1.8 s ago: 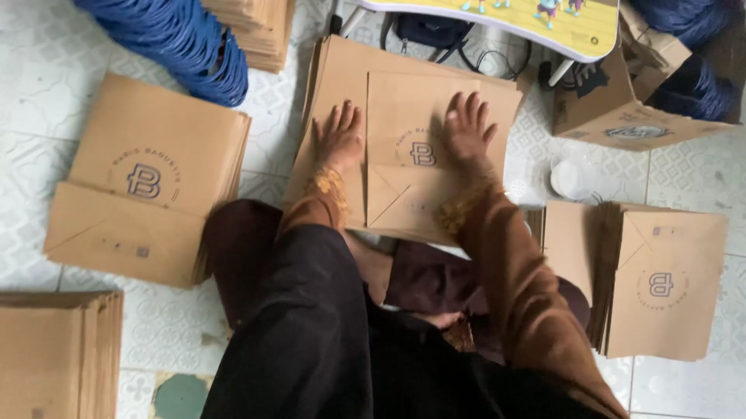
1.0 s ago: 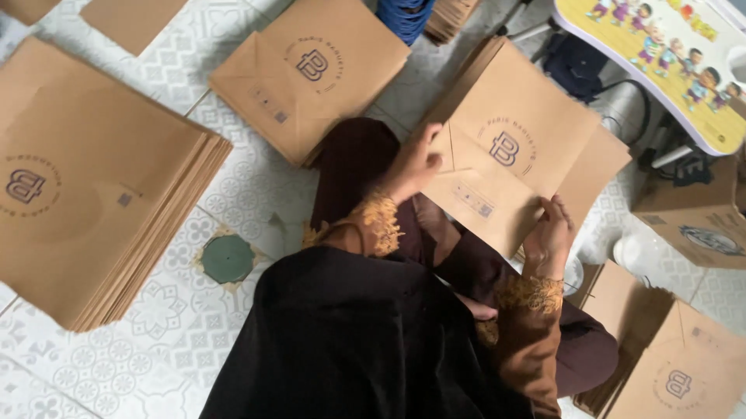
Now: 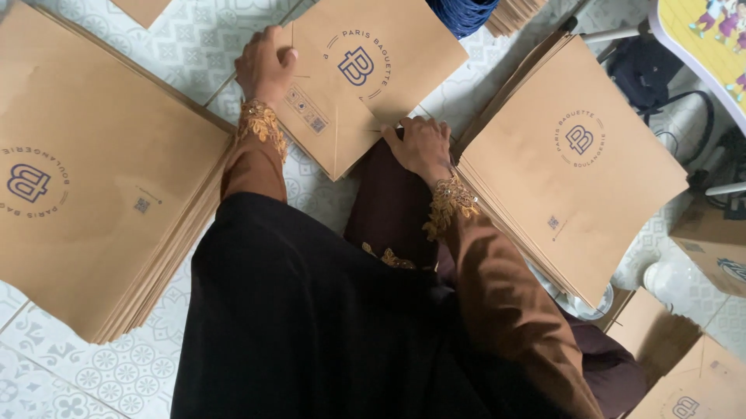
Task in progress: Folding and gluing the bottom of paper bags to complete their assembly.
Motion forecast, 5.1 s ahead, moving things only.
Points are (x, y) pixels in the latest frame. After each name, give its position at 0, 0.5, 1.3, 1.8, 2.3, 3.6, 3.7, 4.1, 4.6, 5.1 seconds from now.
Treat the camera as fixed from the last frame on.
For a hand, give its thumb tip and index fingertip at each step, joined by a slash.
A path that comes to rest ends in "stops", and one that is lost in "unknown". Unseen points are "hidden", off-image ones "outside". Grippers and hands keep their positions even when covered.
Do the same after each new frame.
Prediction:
brown paper bag with glued bottom: (361, 70) (337, 72) stops
left hand: (289, 52)/(279, 30) (324, 96)/(308, 53) (315, 96)/(301, 54) (315, 97)/(301, 54) (315, 97)/(299, 53) (316, 129)/(301, 94) (316, 128)/(303, 94) (349, 120)/(339, 101) (490, 137)/(479, 95) (476, 137)/(466, 102)
right hand: (386, 129)/(404, 133) (377, 135)/(380, 114) (326, 164)/(326, 161) (325, 156)/(337, 153) (332, 154)/(325, 141) (318, 140)/(320, 129) (318, 142)/(321, 131) (362, 177)/(362, 179) (591, 259)/(629, 262) (595, 259)/(623, 249)

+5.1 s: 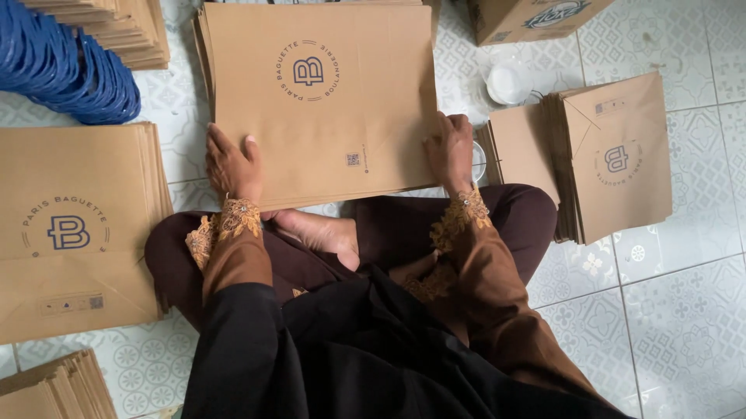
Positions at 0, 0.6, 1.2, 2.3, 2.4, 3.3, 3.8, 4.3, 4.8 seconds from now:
brown paper bag with open ends: (323, 102) (326, 101) (338, 122) (327, 70) (324, 69) (326, 83) stops
left hand: (250, 140)/(209, 125) (235, 145)/(209, 127) (224, 115)/(223, 111) (283, 140)/(290, 110) (306, 139)/(293, 111) (312, 151)/(286, 125) (309, 149)/(298, 123) (253, 166)/(237, 135) (235, 172)/(239, 138)
right hand: (426, 144)/(437, 116) (442, 105)/(437, 112) (468, 97)/(464, 98) (383, 141)/(382, 96) (356, 131)/(357, 101) (327, 142)/(331, 111) (349, 144)/(350, 114) (435, 129)/(445, 107) (441, 130)/(441, 112)

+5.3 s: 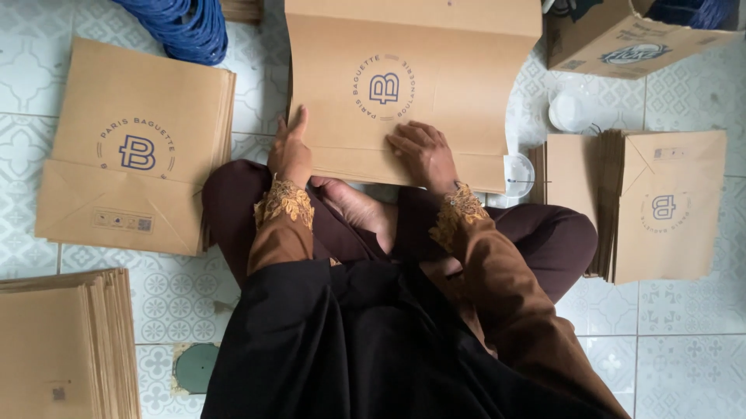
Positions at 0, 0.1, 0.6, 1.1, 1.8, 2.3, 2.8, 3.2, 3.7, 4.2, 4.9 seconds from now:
brown paper bag with open ends: (402, 76) (403, 74) (404, 89) (402, 93) (405, 84) (409, 90) (403, 89) (402, 91) (403, 99) (408, 48) (379, 112)
left hand: (298, 142)/(307, 107) (303, 140)/(303, 105) (392, 144)/(387, 113) (398, 153)/(389, 117) (398, 142)/(388, 108) (401, 145)/(391, 111) (401, 145)/(392, 107) (400, 147)/(391, 110) (398, 150)/(390, 116) (330, 132)/(257, 107) (355, 152)/(332, 127)
right hand: (390, 150)/(387, 138) (391, 149)/(388, 141) (393, 160)/(389, 145) (366, 48)/(386, 19) (312, 11)/outside (336, 9)/outside (461, 8)/outside outside (418, 10)/(420, 8) outside (410, 115)/(435, 113)

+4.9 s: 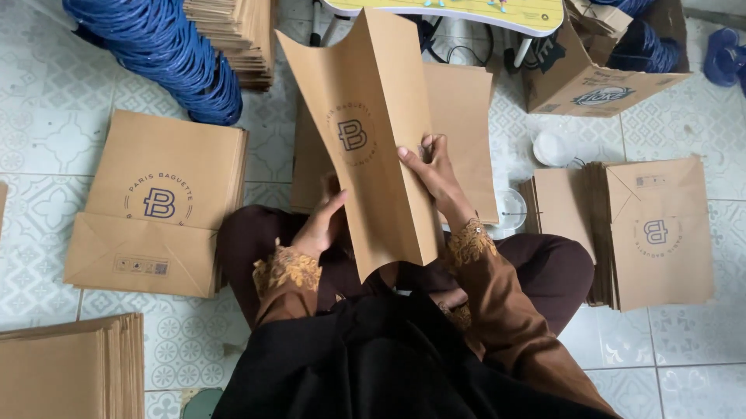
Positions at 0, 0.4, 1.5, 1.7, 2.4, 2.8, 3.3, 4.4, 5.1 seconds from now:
brown paper bag with open ends: (373, 145) (381, 146) (387, 128) (393, 130) (397, 130) (398, 130) (387, 131) (390, 123) (389, 131)
left hand: (355, 181)/(332, 163) (354, 179)/(349, 167) (334, 167)/(322, 138) (336, 165)/(326, 130) (353, 170)/(348, 134) (353, 171)/(346, 134) (358, 166)/(349, 137) (362, 146)/(343, 118) (346, 153)/(341, 129)
right hand: (401, 147)/(425, 143) (401, 148)/(419, 143) (440, 153)/(465, 114) (440, 157)/(465, 119) (444, 158)/(458, 117) (381, 79)/(381, 30) (338, 111)/(343, 84) (340, 79)/(344, 53) (347, 125)/(348, 99)

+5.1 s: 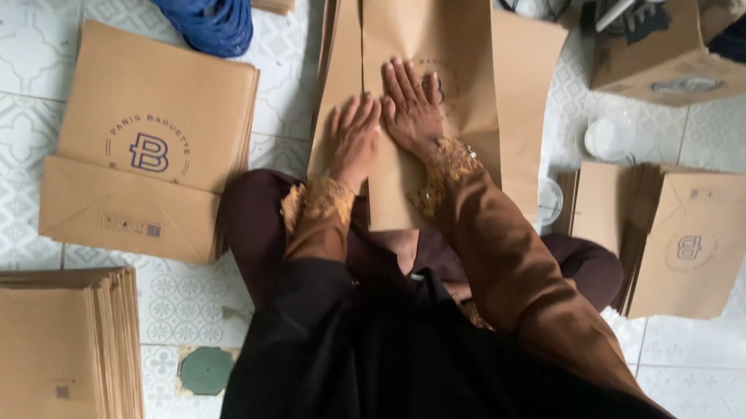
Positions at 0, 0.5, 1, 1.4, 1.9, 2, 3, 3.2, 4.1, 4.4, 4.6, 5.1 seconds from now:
brown paper bag with open ends: (431, 111) (429, 138) (427, 110) (414, 121) (420, 119) (421, 119) (420, 118) (420, 124) (589, 274) (659, 332) (720, 380) outside
left hand: (378, 129)/(376, 99) (376, 140)/(377, 115) (409, 142)/(397, 110) (406, 138)/(394, 105) (407, 133)/(394, 94) (409, 132)/(395, 94) (410, 187)/(401, 152) (410, 188)/(400, 152) (640, 264)/outside outside outside outside
right hand: (385, 97)/(390, 64) (366, 222)/(374, 193) (350, 119)/(349, 83) (431, 81)/(444, 53) (446, 18)/outside (444, 24)/outside (417, 197)/(425, 159) (426, 244)/(425, 196) (637, 371)/(706, 352) (580, 400)/(613, 374) outside outside/(607, 362)

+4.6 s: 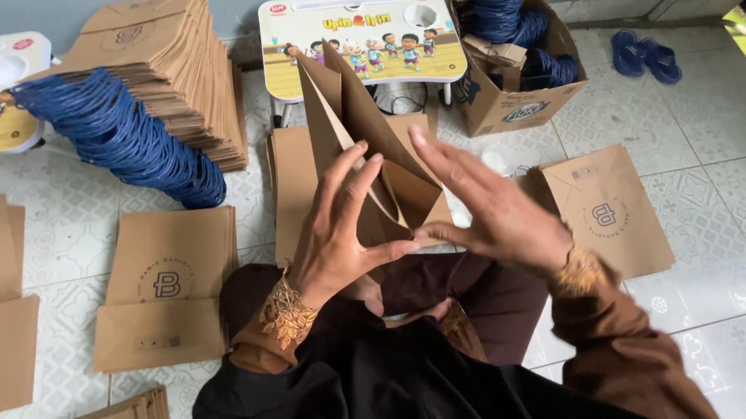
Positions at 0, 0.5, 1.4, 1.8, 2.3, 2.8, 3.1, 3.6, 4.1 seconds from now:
brown paper bag with open ends: (371, 157) (363, 125) (354, 141) (373, 141) (378, 139) (382, 137) (376, 140) (382, 125) (392, 137)
left hand: (422, 245)/(377, 163) (351, 228)/(344, 215) (360, 229)/(356, 184) (349, 217)/(360, 188) (343, 201)/(358, 195) (380, 203)/(380, 213) (385, 214)/(388, 218) (408, 208)/(394, 187) (344, 171)/(310, 132)
right hand: (421, 237)/(416, 148) (429, 161)/(362, 191) (407, 229)/(387, 169) (417, 211)/(391, 188) (410, 205)/(408, 198) (424, 189)/(402, 184) (421, 180)/(401, 175) (409, 184)/(410, 177) (447, 183)/(436, 181)

